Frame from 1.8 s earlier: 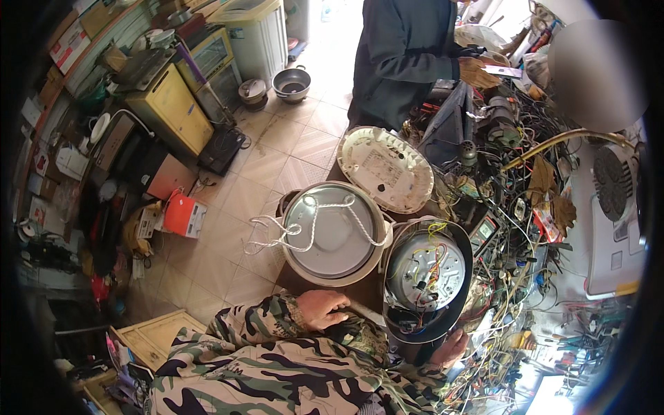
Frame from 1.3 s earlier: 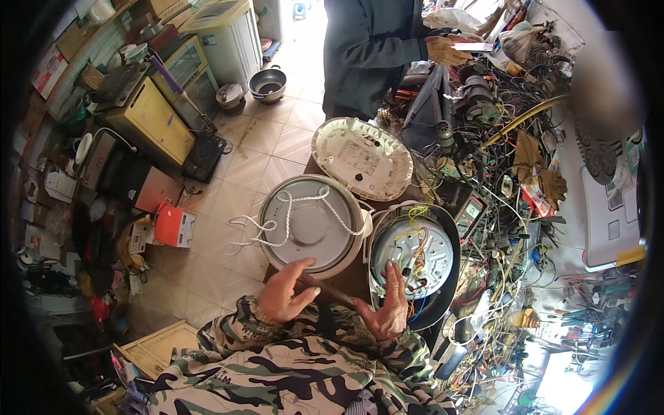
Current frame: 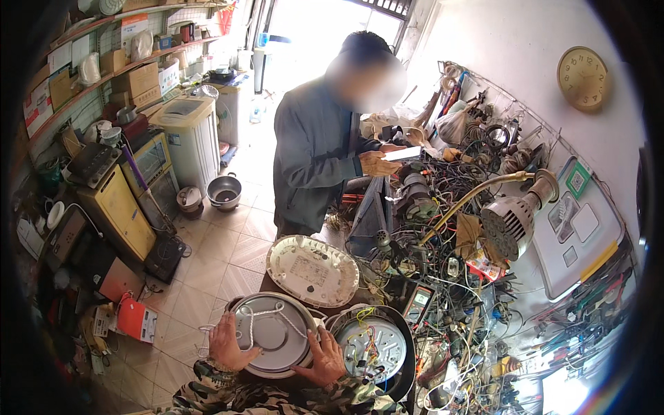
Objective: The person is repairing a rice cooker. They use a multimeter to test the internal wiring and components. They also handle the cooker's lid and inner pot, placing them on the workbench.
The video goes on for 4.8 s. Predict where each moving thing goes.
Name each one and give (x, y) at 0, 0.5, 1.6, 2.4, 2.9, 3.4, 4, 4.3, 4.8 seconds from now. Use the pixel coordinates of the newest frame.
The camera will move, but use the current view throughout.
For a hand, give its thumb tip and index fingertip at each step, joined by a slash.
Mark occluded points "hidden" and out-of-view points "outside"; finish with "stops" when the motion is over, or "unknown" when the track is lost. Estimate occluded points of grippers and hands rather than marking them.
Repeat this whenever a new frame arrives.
left hand: (256, 349)/(230, 314) (250, 341)/(229, 314) (261, 348)/(242, 320) (318, 384)/(314, 366) (329, 398)/(331, 381) (327, 400)/(326, 383) (295, 385)/(289, 372) (284, 382)/(278, 370) (290, 381)/(284, 370)
right hand: (294, 364)/(311, 330) (297, 362)/(311, 331) (326, 377)/(347, 352) (393, 388)/(409, 378) outside/(364, 410) (457, 339)/(447, 326) (415, 386)/(417, 381) (418, 383)/(417, 384) (406, 380)/(408, 381)

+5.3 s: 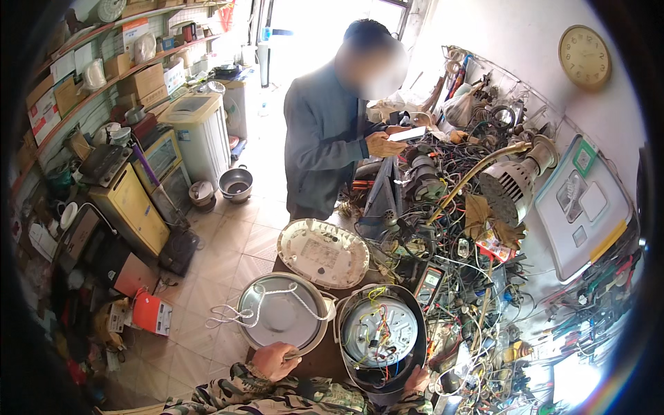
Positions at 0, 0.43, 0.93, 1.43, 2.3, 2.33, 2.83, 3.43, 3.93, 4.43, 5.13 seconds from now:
left hand: (301, 361)/(295, 350) (300, 365)/(296, 352) (303, 375)/(303, 362) (321, 385)/(322, 371) (340, 384)/(341, 365) (340, 384)/(341, 366) (341, 388)/(336, 369) (327, 383)/(321, 367) (286, 372)/(279, 362) (271, 355)/(259, 340) (268, 347)/(260, 332)
right hand: (418, 365)/(418, 369) (419, 366)/(420, 370) (416, 368)/(418, 371) (412, 369)/(414, 370) (408, 368)/(411, 366) (408, 368)/(411, 366) (408, 368)/(414, 363) (423, 361)/(432, 354) (391, 360)/(399, 347) (321, 351)/(326, 339) (318, 344)/(325, 343)

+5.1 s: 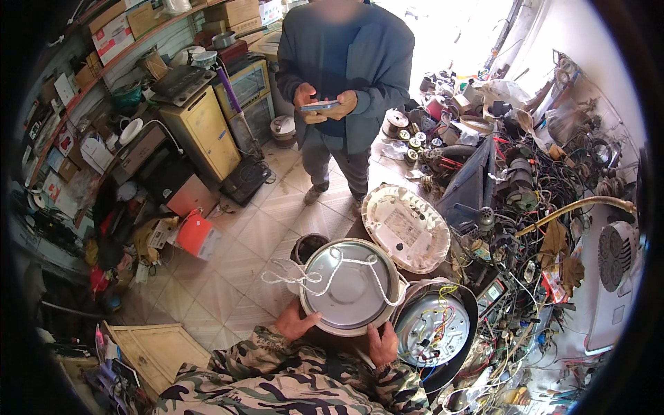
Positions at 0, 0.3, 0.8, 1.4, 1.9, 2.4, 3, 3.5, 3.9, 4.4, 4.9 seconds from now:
round cream rice cooker with metal lid and white cord: (349, 285) (349, 287) (348, 286) (350, 287) (348, 286) (335, 276) (307, 264) (308, 236) (306, 216) stops
left hand: (320, 314)/(315, 294) (319, 315)/(313, 294) (322, 316)/(313, 293) (323, 315)/(314, 292) (320, 315)/(312, 290) (301, 313)/(294, 295) (281, 307)/(274, 290) (292, 298)/(283, 281) (306, 317)/(305, 316) (325, 321)/(323, 316) (353, 350)/(348, 343)
right hand: (371, 324)/(377, 324) (372, 325)/(376, 322) (372, 325)/(377, 323) (374, 320)/(379, 314) (373, 320)/(377, 313) (364, 308)/(371, 290) (340, 298)/(352, 294) (357, 256)/(365, 251) (362, 321)/(365, 311) (356, 376)/(359, 366) (397, 405)/(398, 398)

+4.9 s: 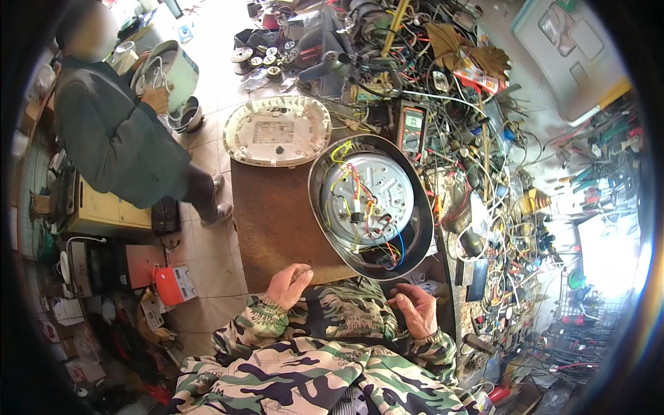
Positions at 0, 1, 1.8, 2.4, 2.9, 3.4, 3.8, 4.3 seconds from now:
open oval rice cooker body with exposed wiring: (370, 206) (359, 213) (370, 218) (318, 237) (307, 234) (299, 230) (311, 218) (311, 218)
left hand: (309, 273)/(306, 269) (298, 219)/(307, 224) (319, 227)/(329, 230) (309, 283)/(318, 287) (290, 284)/(297, 289) (271, 281)/(273, 276) (291, 264)/(284, 240) (331, 274)/(328, 229)
right hand: (398, 296)/(397, 287) (429, 196)/(422, 195) (422, 193)/(412, 203) (327, 178)/(324, 185) (302, 170)/(308, 186) (398, 188)/(389, 195) (402, 264)/(399, 268) (402, 245)/(405, 245)

